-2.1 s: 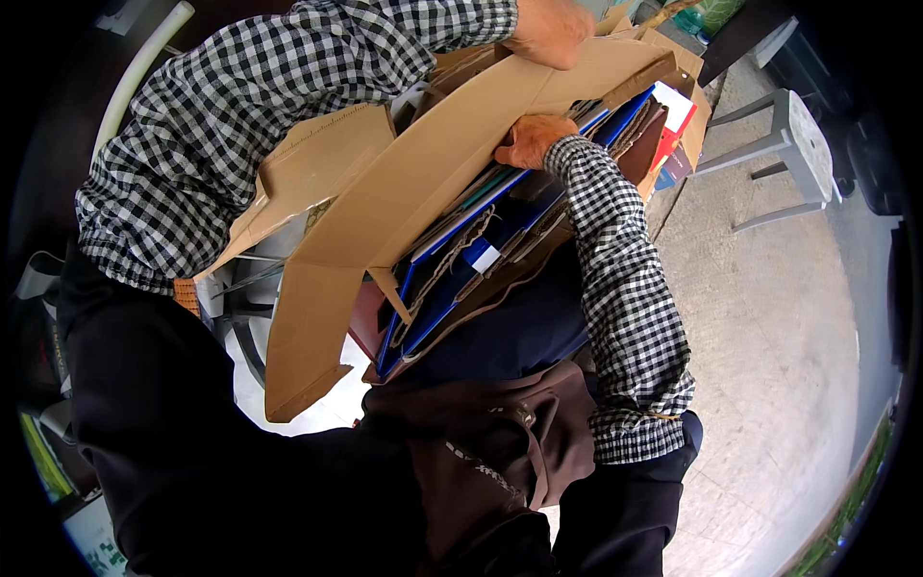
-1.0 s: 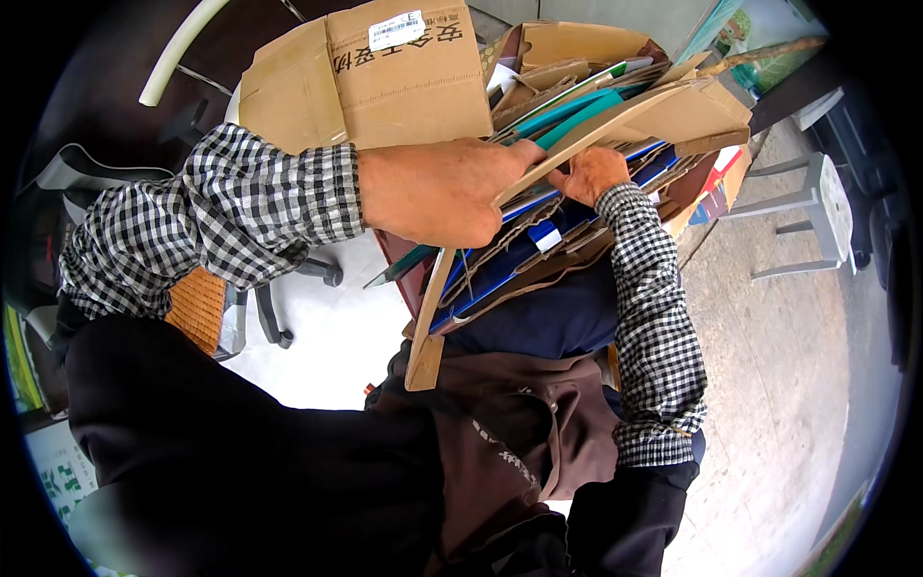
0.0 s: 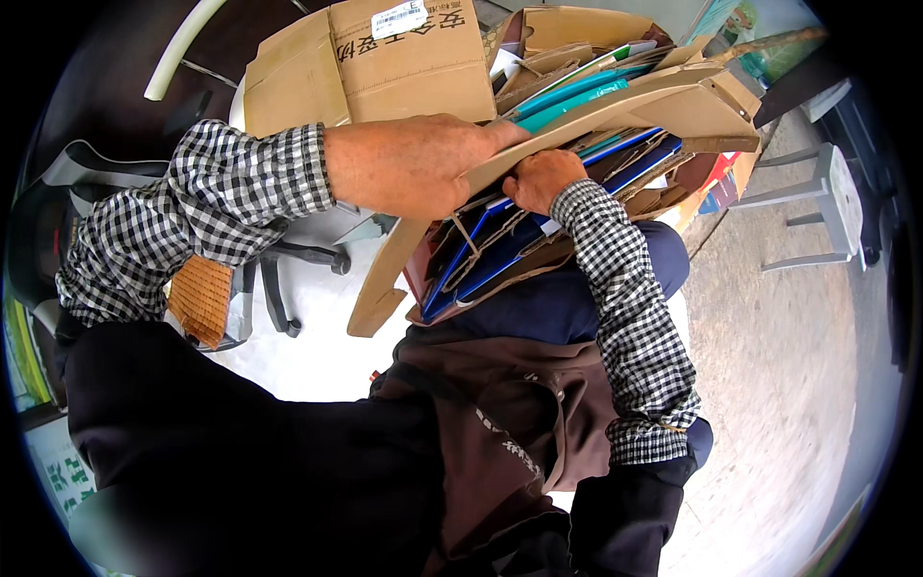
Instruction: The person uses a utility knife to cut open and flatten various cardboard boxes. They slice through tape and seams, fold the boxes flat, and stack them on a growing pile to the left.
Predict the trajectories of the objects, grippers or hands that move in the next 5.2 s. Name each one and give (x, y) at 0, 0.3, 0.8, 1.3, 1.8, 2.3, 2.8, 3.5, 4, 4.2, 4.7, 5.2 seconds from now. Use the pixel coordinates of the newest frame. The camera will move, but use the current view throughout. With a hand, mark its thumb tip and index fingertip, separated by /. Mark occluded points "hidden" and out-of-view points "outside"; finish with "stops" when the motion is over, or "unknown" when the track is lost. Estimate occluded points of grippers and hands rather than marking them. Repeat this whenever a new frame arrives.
long flattened brown cardboard box: (526, 147) (547, 142) (533, 146) (578, 130) (586, 190) (609, 224) (540, 153) (553, 110) (532, 104) (558, 118) (560, 116) (546, 144)
left hand: (461, 180)/(528, 132) (471, 185)/(529, 138) (448, 171)/(500, 150) (505, 177)/(528, 157) (472, 199)/(490, 171) (485, 235)/(480, 220) (447, 187)/(440, 186) (494, 175)/(494, 162) (457, 195)/(464, 172) (470, 206)/(483, 178) (459, 223)/(472, 186) (428, 241)/(434, 219)
right hand: (508, 179)/(527, 173) (506, 176)/(523, 169) (510, 180)/(527, 180) (490, 185)/(517, 178) (522, 213)/(528, 198) (530, 240)/(537, 224) (481, 206)/(489, 196) (484, 189)/(495, 186) (479, 187)/(491, 186) (492, 193)/(506, 187) (459, 221)/(509, 204) (458, 220)/(487, 183)

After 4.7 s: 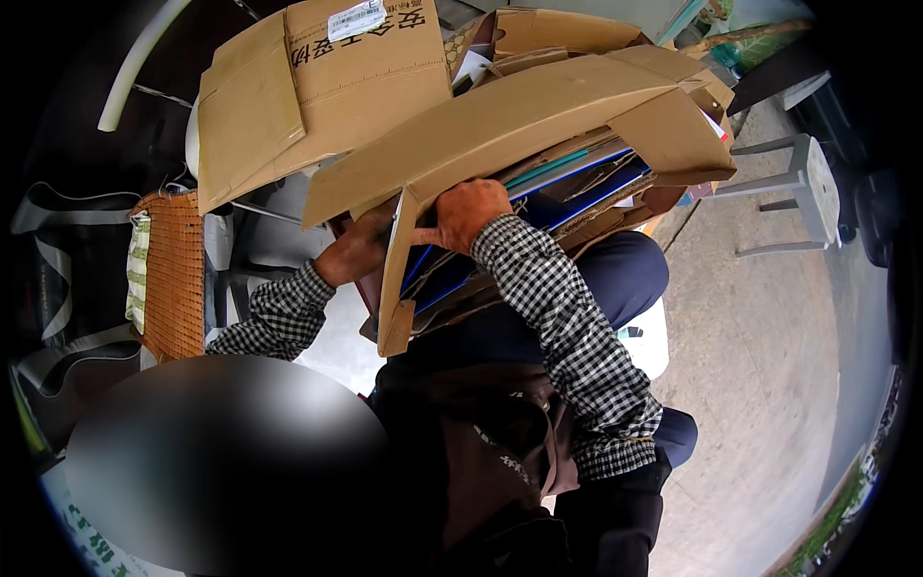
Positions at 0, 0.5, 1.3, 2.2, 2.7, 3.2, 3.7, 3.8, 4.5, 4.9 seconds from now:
long flattened brown cardboard box: (505, 123) (495, 150) (466, 158) (449, 132) stops
red kiwifruit box: (710, 108) (710, 108) (710, 108) (710, 108) (710, 108) (710, 108) (710, 108) (710, 108) (658, 98) (634, 95)
left hand: (405, 247)/(415, 208) (381, 262)/(384, 241) (425, 177)/(447, 142) (408, 156)/(396, 131) (368, 129)/(370, 117) (278, 134)/(272, 121) (345, 56)/(356, 51) (429, 53)/(442, 48) (669, 143)/(676, 133) (626, 118)/(626, 105)
right hand: (405, 244)/(457, 219) (406, 241)/(434, 199) (407, 230)/(414, 214) (393, 209)/(403, 209) (463, 212)/(459, 202) (456, 222)/(454, 212) (445, 222)/(443, 212) (479, 240)/(472, 230) (539, 328)/(554, 316) (543, 337)/(563, 320)

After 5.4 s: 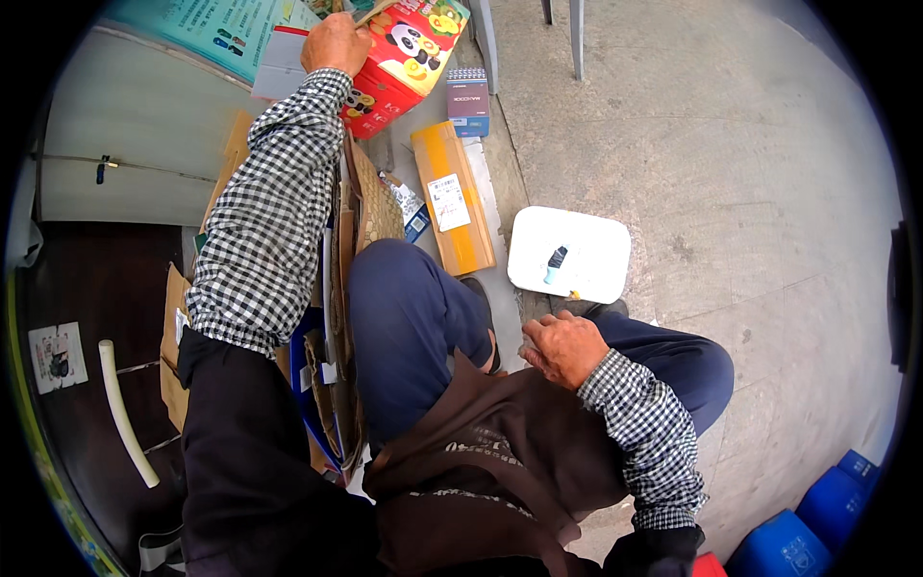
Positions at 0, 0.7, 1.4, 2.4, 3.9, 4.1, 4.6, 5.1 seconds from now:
red kiwifruit box: (389, 58) (720, 187) (703, 481) (736, 444) stops
utility knife with light blue handle: (555, 263) (555, 263) (555, 263) (588, 249) (693, 442) (644, 402) (618, 374) (736, 470)
left hand: (362, 27)/(350, 28) (502, 6)/(545, 31) (623, 262)/(621, 257) (574, 252)/(574, 243) (665, 416)/(670, 414) (619, 384)/(618, 383) (590, 356)/(594, 349) (735, 428)/(766, 393)

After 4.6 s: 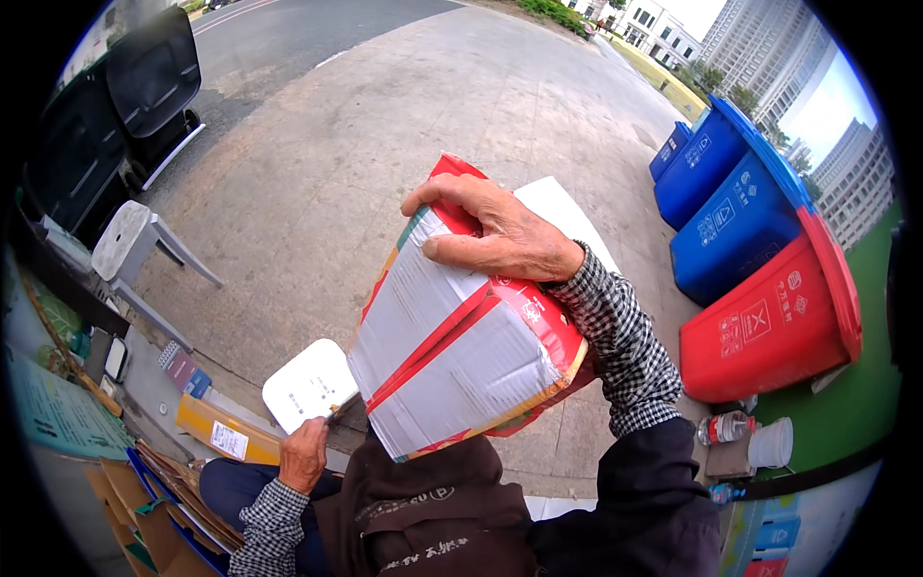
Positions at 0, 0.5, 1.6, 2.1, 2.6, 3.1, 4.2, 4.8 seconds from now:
red kiwifruit box: (469, 325) (461, 343) (449, 340) (425, 374) (351, 256) (381, 289) (415, 226) (460, 128)
utility knife with light blue handle: (332, 417) (359, 374) (347, 401) (357, 410) (369, 421) (383, 433) (247, 394) (361, 401)
left hand: (327, 426)/(323, 421) (406, 333)/(355, 298) (362, 393)/(359, 370) (335, 380)/(330, 366) (357, 353)/(359, 343) (412, 413)/(415, 408) (256, 381)/(252, 379) (371, 396)/(363, 397)
right hand: (434, 248)/(417, 213) (373, 226)/(364, 212) (394, 323)/(367, 281) (373, 321)/(344, 255) (404, 279)/(418, 166) (428, 250)/(405, 193) (475, 155)/(469, 127) (519, 138)/(509, 133)

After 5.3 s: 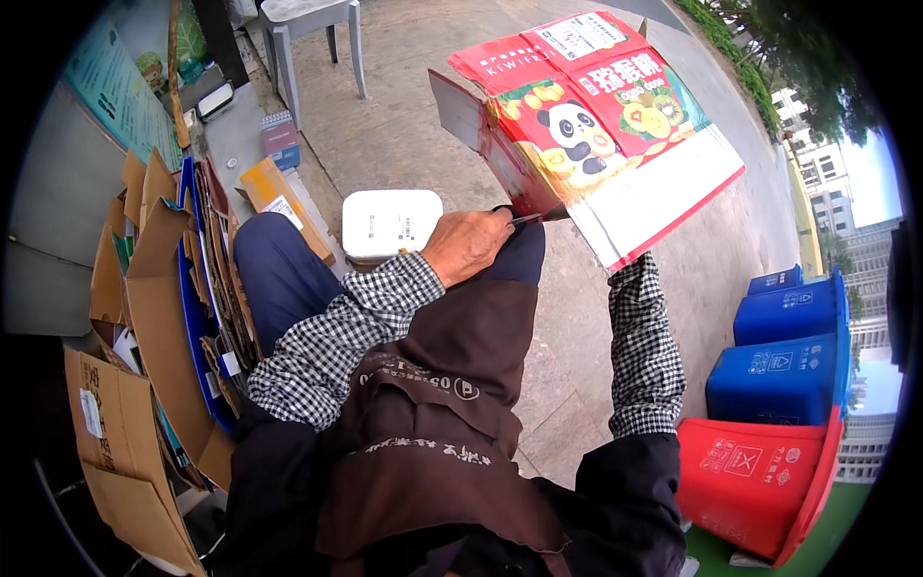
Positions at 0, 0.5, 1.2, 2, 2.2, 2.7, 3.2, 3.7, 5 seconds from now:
red kiwifruit box: (598, 137) (565, 139) (539, 154) (517, 160) (493, 173) (457, 164) (468, 192) (469, 192) (85, 454)
utility knife with light blue handle: (515, 219) (523, 201) (532, 180) (617, 337) (613, 336) (526, 292) (370, 229) (343, 248) (170, 575)
left hand: (509, 234)/(497, 231) (507, 231)/(497, 230) (506, 175)/(503, 169) (601, 290)/(598, 279) (593, 286)/(589, 274) (503, 248)/(499, 238) (360, 219)/(358, 212) (371, 234)/(366, 243) (144, 555)/(154, 556)
right hand: (615, 199)/(606, 191) (590, 198)/(586, 190) (584, 219)/(586, 203) (606, 259)/(611, 234) (591, 246)/(592, 223) (570, 178)/(563, 158) (603, 279)/(581, 254) (589, 289)/(573, 268) (435, 201)/(423, 178)

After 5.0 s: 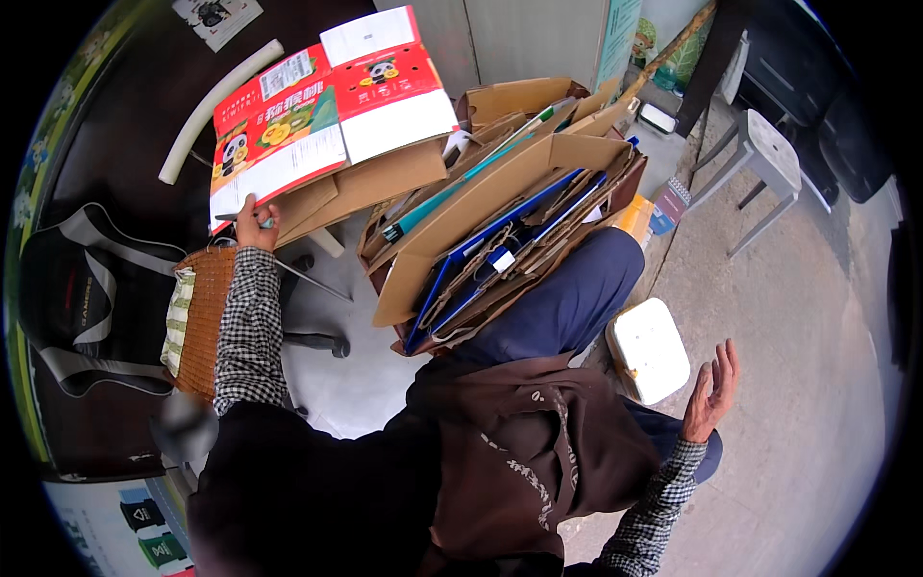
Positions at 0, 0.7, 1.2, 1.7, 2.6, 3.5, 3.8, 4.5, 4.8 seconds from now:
red kiwifruit box: (325, 118) (330, 149) (324, 160) (335, 156) stops
utility knife with light blue handle: (245, 218) (253, 222) (250, 246) (250, 198) (651, 156) (653, 152) (672, 175) (724, 427) (732, 425)
narrow brown box with yellow tape: (635, 216) (635, 216) (635, 216) (635, 216) (620, 249) (652, 252) (734, 307) (732, 489) (731, 490)
left hand: (256, 190)/(259, 200) (268, 204)/(274, 208) (265, 228)/(270, 232) (264, 177)/(280, 190) (665, 148)/(674, 166) (671, 152)/(673, 170) (696, 179)/(692, 197) (715, 448)/(724, 428) (718, 446)/(725, 428)
right hand: (709, 366)/(721, 345) (707, 384)/(712, 372) (690, 385)/(693, 372) (666, 383)/(667, 372) (591, 299)/(627, 290) (660, 279)/(653, 290) (756, 344)/(726, 317) (630, 478)/(636, 463) (704, 505)/(739, 487)

